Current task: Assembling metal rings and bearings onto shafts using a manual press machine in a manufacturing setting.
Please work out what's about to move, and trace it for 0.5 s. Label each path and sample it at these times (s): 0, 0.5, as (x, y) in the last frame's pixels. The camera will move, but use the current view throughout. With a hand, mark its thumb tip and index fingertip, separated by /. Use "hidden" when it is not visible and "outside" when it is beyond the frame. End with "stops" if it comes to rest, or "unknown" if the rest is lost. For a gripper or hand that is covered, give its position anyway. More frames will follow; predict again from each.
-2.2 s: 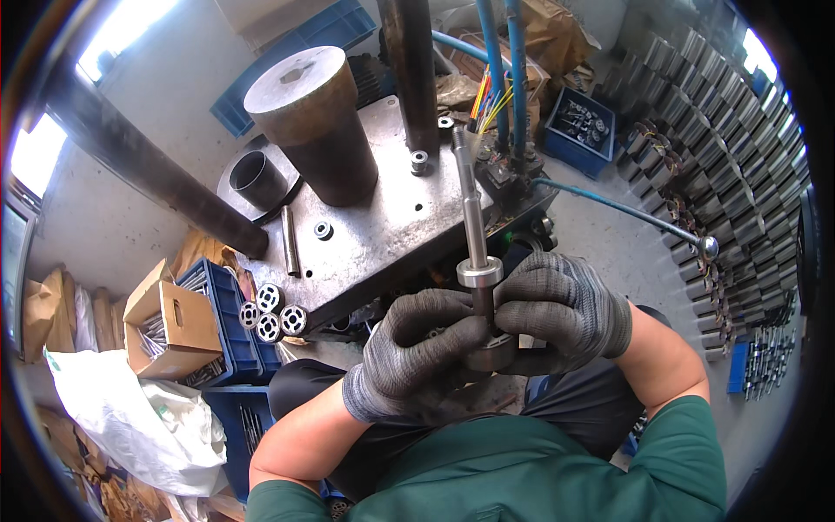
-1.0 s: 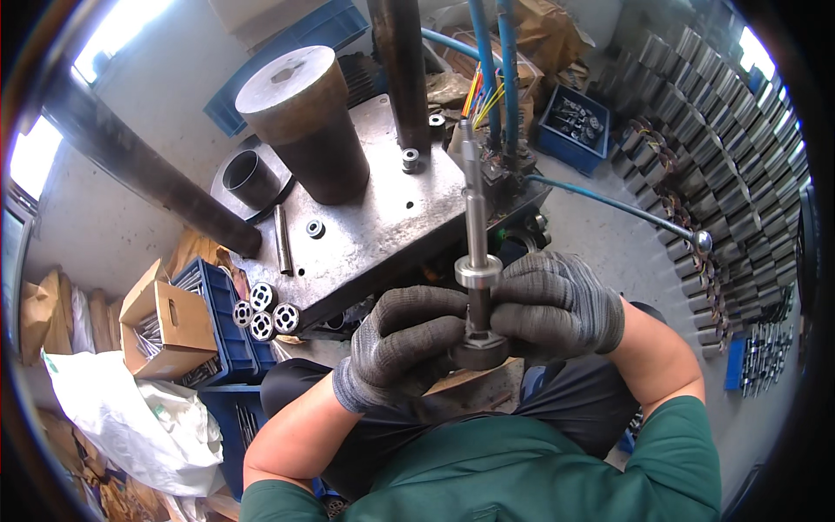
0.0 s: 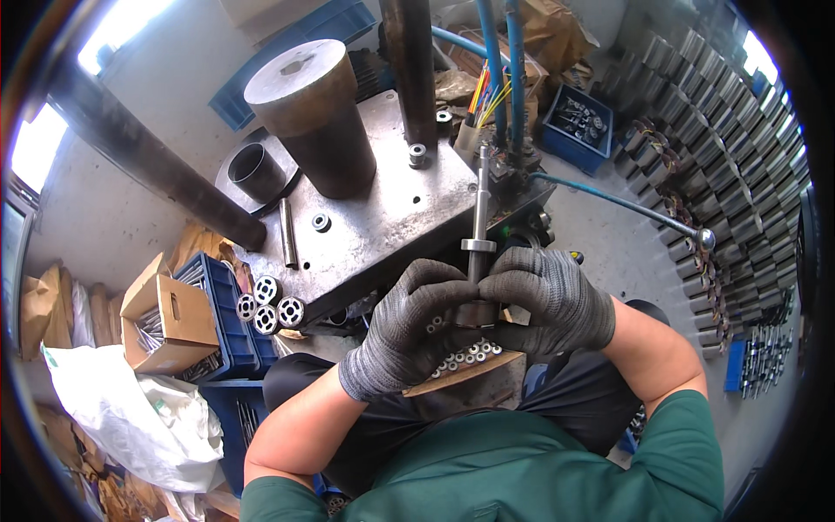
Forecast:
left hand: (477, 335)/(476, 283) (435, 291)/(442, 262)
right hand: (492, 337)/(483, 292) (512, 247)/(501, 250)

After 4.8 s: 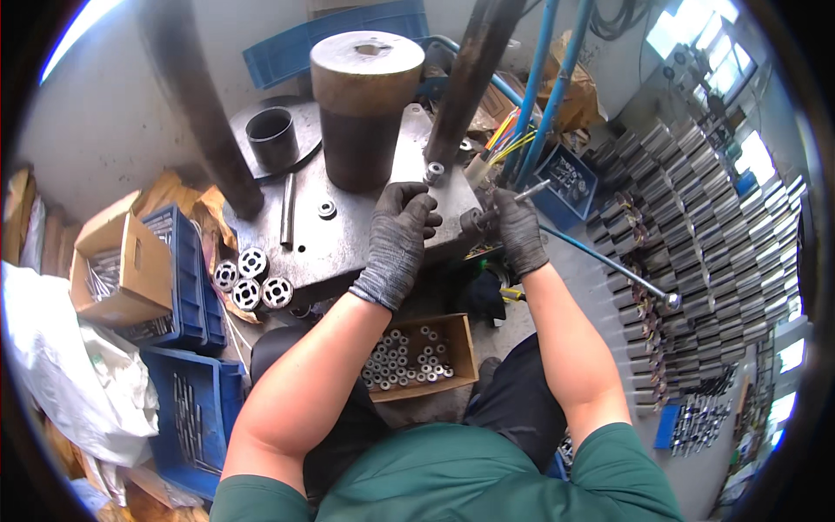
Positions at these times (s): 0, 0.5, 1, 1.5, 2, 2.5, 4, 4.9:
steel shaft with rotor and bearing: (498, 209) (495, 226) (425, 231) (415, 259) (437, 298) (444, 366) (384, 228) (338, 13)
left hand: (425, 194)/(423, 189) (476, 263)/(458, 223) (419, 241)/(393, 203) (407, 253)/(387, 202) (453, 301)/(444, 277) (438, 388)/(438, 347) (396, 233)/(397, 213) (353, 6)/(343, 3)
right hand: (491, 186)/(484, 197) (521, 193)/(482, 215) (488, 299)/(478, 264) (472, 294)/(461, 258) (444, 330)/(432, 325) (448, 376)/(443, 364) (521, 343)/(514, 299) (611, 334)/(614, 293)

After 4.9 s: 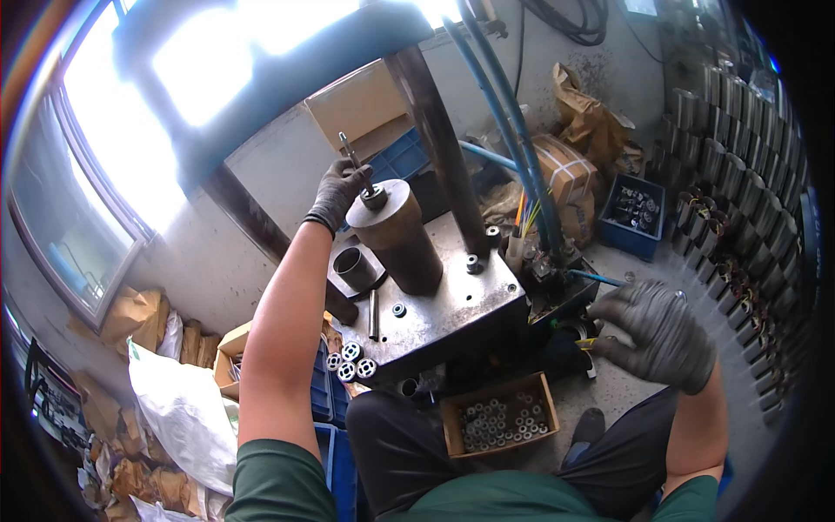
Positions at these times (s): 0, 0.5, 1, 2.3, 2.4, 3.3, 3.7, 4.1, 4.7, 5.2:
blue press lever with ball knob: (613, 282) (614, 283) (613, 289) (615, 317) (615, 318) (616, 307) (612, 309) (613, 311) (605, 292) (615, 225)
left hand: (365, 167)/(361, 165) (360, 163)/(361, 161) (369, 161)/(372, 164) (373, 167)/(371, 169) (374, 167)/(371, 170) (377, 181)/(369, 163) (379, 178)/(369, 162) (372, 172)/(365, 156) (373, 171)/(369, 162) (367, 163)/(372, 169)
right hand: (594, 358)/(595, 319) (633, 318)/(635, 292) (638, 337)/(637, 316) (642, 383)/(649, 380) (642, 382)/(649, 378) (644, 360)/(653, 354) (646, 356)/(641, 342) (651, 377)/(647, 368) (649, 310)/(646, 296) (615, 138)/(613, 114)

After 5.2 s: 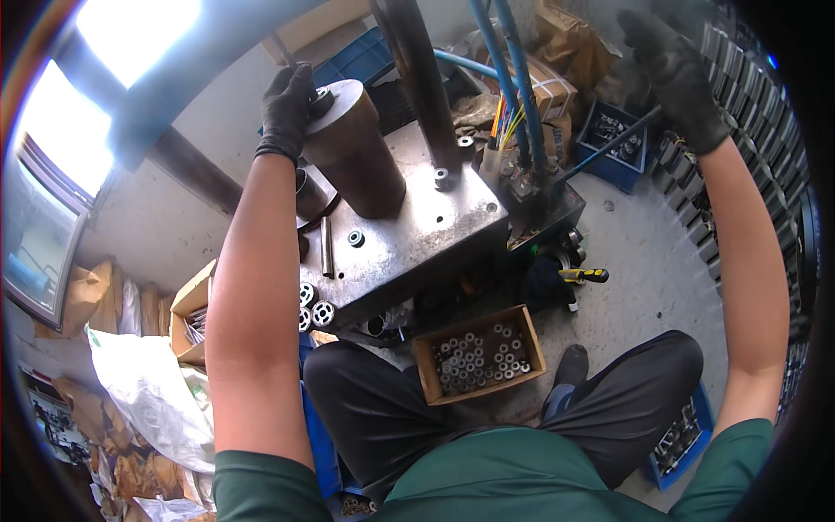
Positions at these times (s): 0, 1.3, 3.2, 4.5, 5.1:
steel shaft with rotor and bearing: (303, 76) (342, 203) (514, 352) (516, 342) (490, 347)
blue press lever with ball knob: (618, 140) (605, 206) hidden hidden (631, 211)
thick steel cylindrical sleeve: hidden hidden hidden (397, 325) (439, 311)
left hand: (302, 66)/(309, 74) (323, 201)/(340, 174) (388, 343)/(384, 336) (387, 324)/(380, 309) (413, 297)/(451, 296)
right hand: (626, 40)/(621, 17) (638, 216)/(632, 192) (519, 349)/(518, 350) (503, 368)/(506, 319) (490, 364)/(495, 318)

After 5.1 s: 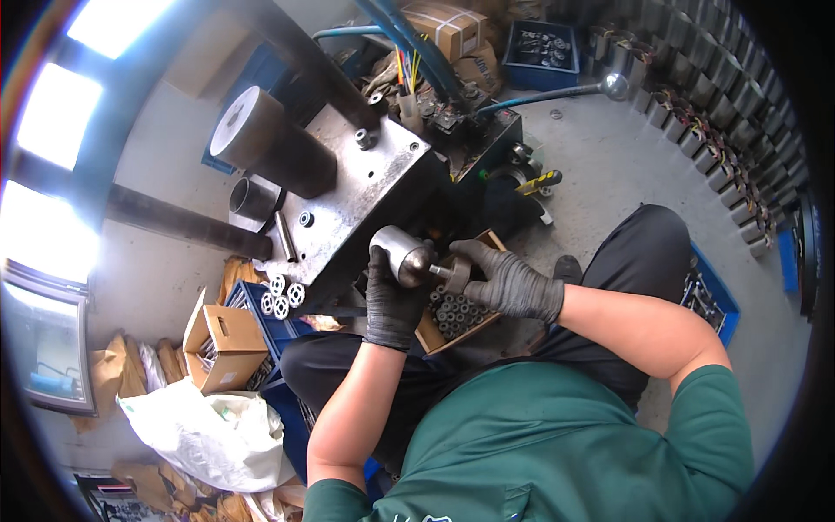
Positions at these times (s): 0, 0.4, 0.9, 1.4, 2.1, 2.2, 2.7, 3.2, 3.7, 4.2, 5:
steel shaft with rotor and bearing: (457, 274) (467, 269) (491, 296) (478, 304) (488, 276) (493, 268) (482, 262) (460, 269) (422, 281) (422, 270) (440, 252)
thick steel cylindrical sleeve: (401, 254) (430, 252) (389, 270) hidden hidden hidden hidden hidden hidden hidden hidden
left hand: (369, 248)/(409, 238) (423, 248)/(420, 233) (408, 272)/(391, 260) (364, 273)/(356, 267) (381, 283)/(366, 272) (382, 283)/(369, 274) (436, 257)/(436, 251) (446, 248)/(447, 234) (393, 245)/(400, 242) (402, 257)/(405, 249) (412, 220)/(423, 228)
right hand: (461, 290)/(454, 244) (452, 276)/(456, 236) (485, 314)/(480, 274) (474, 320)/(467, 287) (475, 282)/(479, 260) (485, 269)/(480, 242) (489, 262)/(478, 221) (479, 271)/(471, 224) (540, 239)/(540, 239) (513, 233)/(519, 232) (580, 227)/(576, 223)

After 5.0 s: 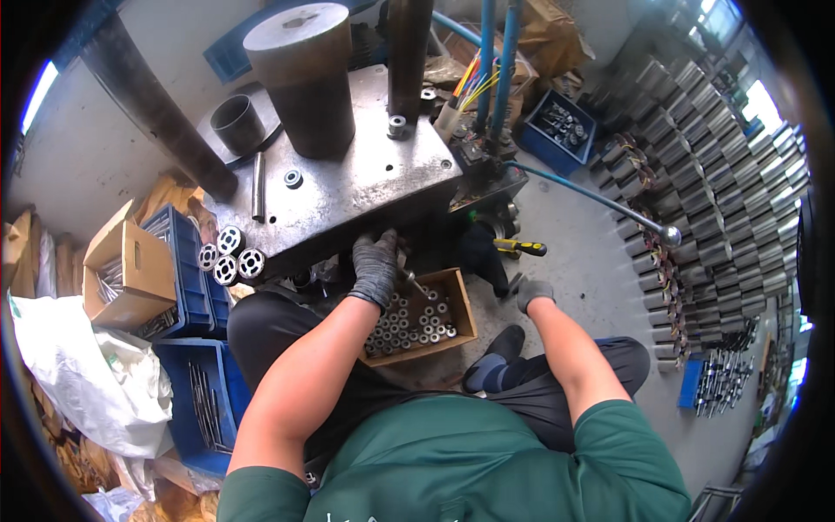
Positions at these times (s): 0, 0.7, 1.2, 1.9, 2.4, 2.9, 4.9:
steel-headed hammer: (513, 286) (570, 262) (626, 301) (447, 300) (444, 300) (487, 266) (457, 314)
left hand: (392, 231)/(400, 243) (403, 232)/(409, 230) (395, 233)/(403, 230) (406, 237)/(414, 230) (403, 227)/(411, 221) (397, 227)/(397, 223) (401, 212)/(409, 204)
right hand: (526, 294)/(521, 288) (518, 306)/(505, 283) (544, 330)/(533, 311) (463, 328)/(470, 320) (467, 334)/(471, 321) (489, 302)/(490, 298) (473, 338)/(480, 328)

